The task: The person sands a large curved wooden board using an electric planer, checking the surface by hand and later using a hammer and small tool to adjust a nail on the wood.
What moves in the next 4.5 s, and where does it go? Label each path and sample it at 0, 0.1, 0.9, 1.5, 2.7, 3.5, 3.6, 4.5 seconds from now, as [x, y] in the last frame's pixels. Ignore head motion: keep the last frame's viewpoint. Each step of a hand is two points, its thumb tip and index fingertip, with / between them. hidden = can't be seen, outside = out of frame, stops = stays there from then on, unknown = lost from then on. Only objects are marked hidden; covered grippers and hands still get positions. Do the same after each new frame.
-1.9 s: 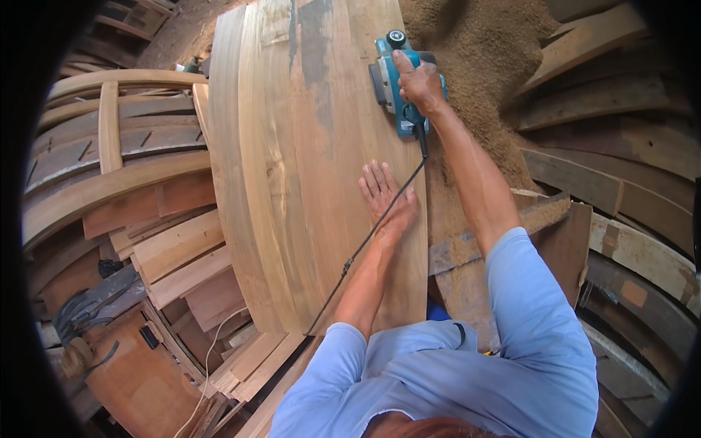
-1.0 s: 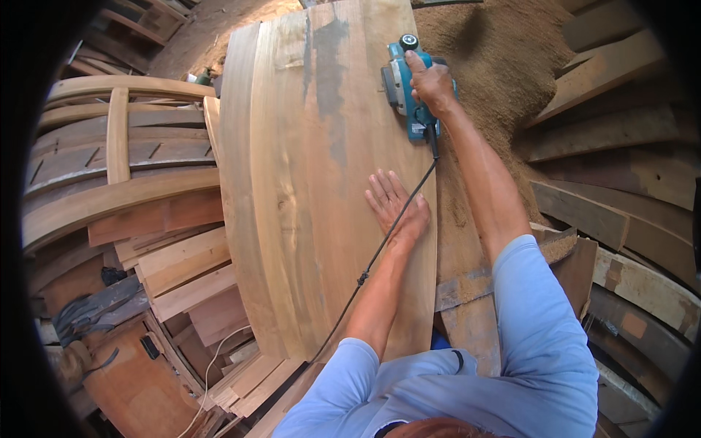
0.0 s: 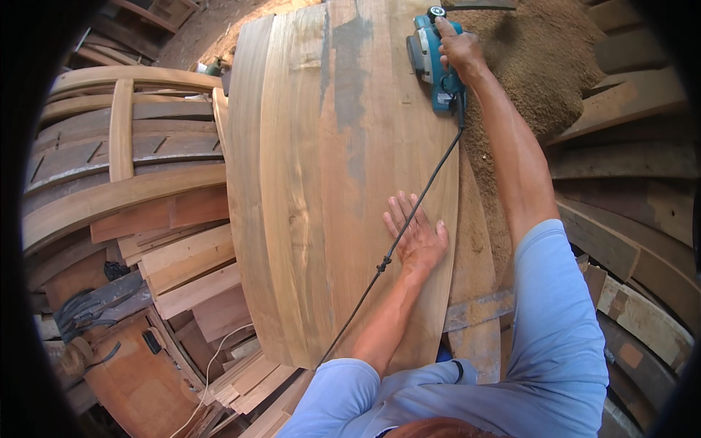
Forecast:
teal electric planer: [438, 58] [438, 53] [440, 35] [440, 32] [495, 228] [447, 354] [448, 359] [418, 382]
black knotted power cord: [384, 263] [385, 259] [394, 229] [400, 205] [393, 206] [357, 292] [358, 301] [351, 363]
left hand: [439, 225]/[409, 196] [440, 226]/[409, 197] [445, 235]/[413, 205] [446, 242]/[416, 210] [434, 213]/[408, 186] [341, 301]/[333, 292] [339, 308]/[334, 302] [334, 372]/[331, 368]
right hand: [435, 20]/[441, 46] [436, 15]/[440, 38] outside/[440, 9] outside [497, 228]/[494, 225] [459, 356]/[454, 352] [461, 363]/[455, 357] [414, 397]/[419, 386]

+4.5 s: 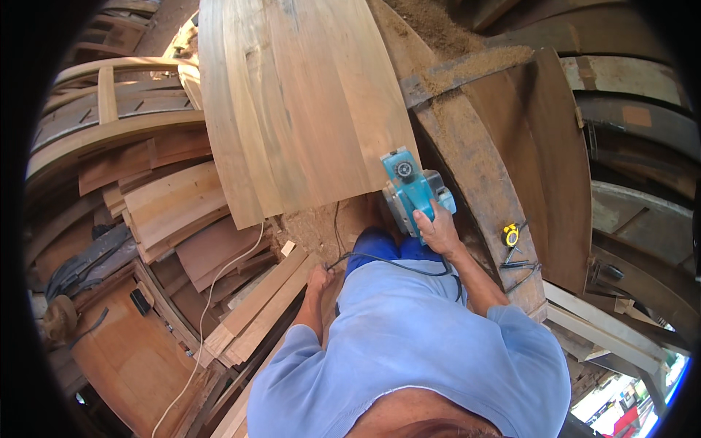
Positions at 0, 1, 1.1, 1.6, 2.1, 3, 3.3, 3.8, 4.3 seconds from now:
teal electric planer: [414, 194] [406, 165] [405, 161] [401, 146] [397, 132] [386, 101] [383, 92] [376, 75] [373, 64]
black knotted power cord: [348, 255] [345, 249] [345, 249] [345, 246] [345, 245] [343, 237] [344, 235] [344, 230] [346, 225]
left hand: [331, 270]/[328, 269] [334, 263]/[331, 263] [335, 263]/[332, 263] [337, 261]/[330, 262] [337, 260]/[332, 262] [335, 254]/[331, 253] [337, 253]/[333, 252] [339, 247]/[332, 249] [338, 245]/[332, 246]
right hand: [415, 211]/[421, 212] [402, 172]/[413, 174] [401, 168]/[412, 171] [395, 149]/[406, 156] [390, 130]/[401, 141] [376, 91]/[389, 103] [372, 79]/[384, 94] [362, 57]/[376, 72] [359, 45]/[372, 62]

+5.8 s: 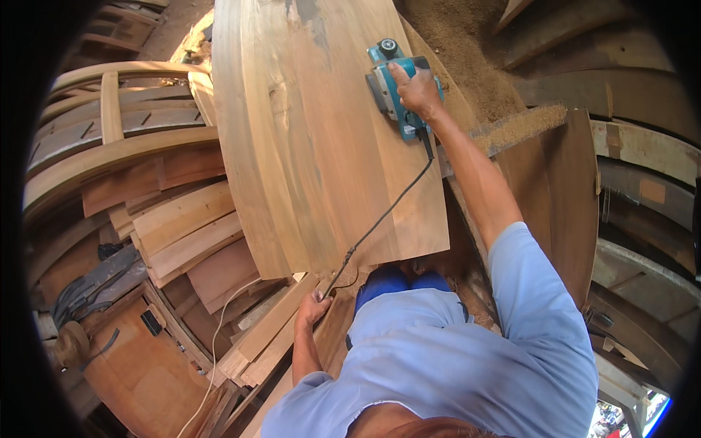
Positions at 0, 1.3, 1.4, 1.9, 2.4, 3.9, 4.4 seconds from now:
teal electric planer: [402, 90] [389, 62] [390, 61] [386, 49] [382, 38] [369, 8] [367, 3]
black knotted power cord: [350, 252] [327, 202] [342, 215] [342, 210] [344, 200] [341, 168] [343, 160]
left hand: [332, 299]/[321, 301] [377, 233]/[370, 217] [404, 214]/[394, 186] [415, 164]/[394, 135] [418, 161]/[395, 131] [408, 125]/[382, 101] [401, 98]/[370, 77]
right hand: [389, 65]/[397, 85] [378, 42]/[388, 59] [378, 39]/[388, 56] [370, 28]/[383, 45] [367, 17]/[381, 35] outside/[366, 6] outside

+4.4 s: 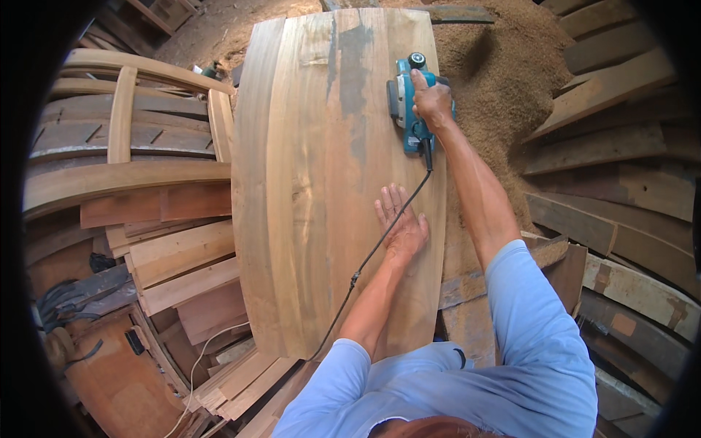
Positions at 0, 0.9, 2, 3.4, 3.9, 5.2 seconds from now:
teal electric planer: [418, 104] [418, 84] [414, 56] [416, 31] [416, 25] [460, 288]
black knotted power cord: [355, 278] [363, 262] [372, 232] [386, 188] [383, 176] [356, 345]
left hand: [421, 217]/[398, 188] [423, 221]/[400, 193] [426, 220]/[403, 189] [429, 229]/[406, 197] [430, 233]/[407, 200] [385, 316]/[375, 289]
right hand: [413, 72]/[415, 96] [414, 52]/[416, 76] [414, 24]/[417, 45] outside outside [461, 288]/[460, 287]

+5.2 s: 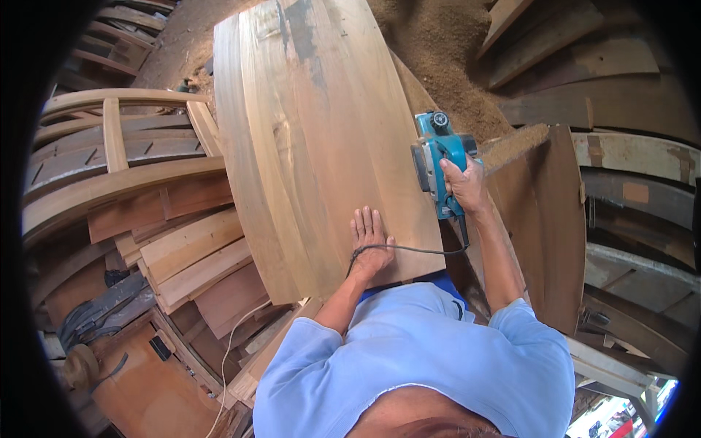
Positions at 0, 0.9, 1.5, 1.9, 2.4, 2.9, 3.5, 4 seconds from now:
teal electric planer: [441, 164] [424, 284] [421, 281] [420, 272] [417, 263] [415, 257] [413, 248] [411, 238]
black knotted power cord: [359, 252] [383, 310] [384, 303] [381, 325] [385, 322] [389, 317] [391, 315] [407, 304]
left hand: [390, 239]/[372, 211] [365, 297]/[380, 297] [371, 294]/[373, 296] [340, 271]/[349, 269] stops
right hand: [441, 161]/[443, 167] [423, 295]/[426, 293] [419, 291]/[424, 284] [419, 280]/[423, 275] [412, 270]/[419, 265] [410, 263]/[417, 258] [407, 253]/[415, 248] [405, 239]/[413, 238]

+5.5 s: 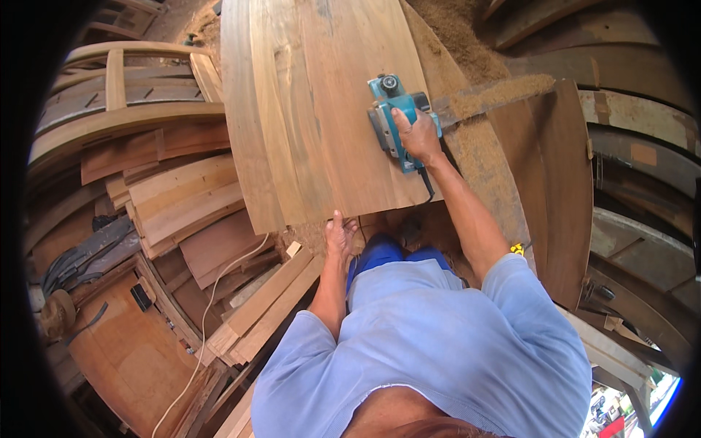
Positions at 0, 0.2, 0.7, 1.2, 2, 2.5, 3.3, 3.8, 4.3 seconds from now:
teal electric planer: [402, 123] [402, 119] [398, 109] [398, 97] [394, 81] [391, 72] [389, 60] [383, 51] [380, 41]
black knotted power cord: [416, 205] [413, 206] [411, 214] [392, 226] [344, 238] [336, 235] [330, 197] [343, 181] [335, 179]
left hand: [337, 210]/[345, 210] [367, 223]/[364, 219] [416, 232]/[402, 221] [395, 238]/[390, 232] [343, 242]/[339, 240] [336, 243]/[332, 244] [321, 189]/[304, 172] [353, 111]/[328, 91] [355, 112]/[331, 91]
right hand: [391, 111]/[402, 122] [390, 104]/[401, 116] [387, 93]/[398, 105] [386, 80]/[398, 94] [381, 64]/[392, 77] [378, 52]/[389, 66] [378, 40]/[388, 55] [372, 31]/[381, 46] [369, 22]/[378, 37]

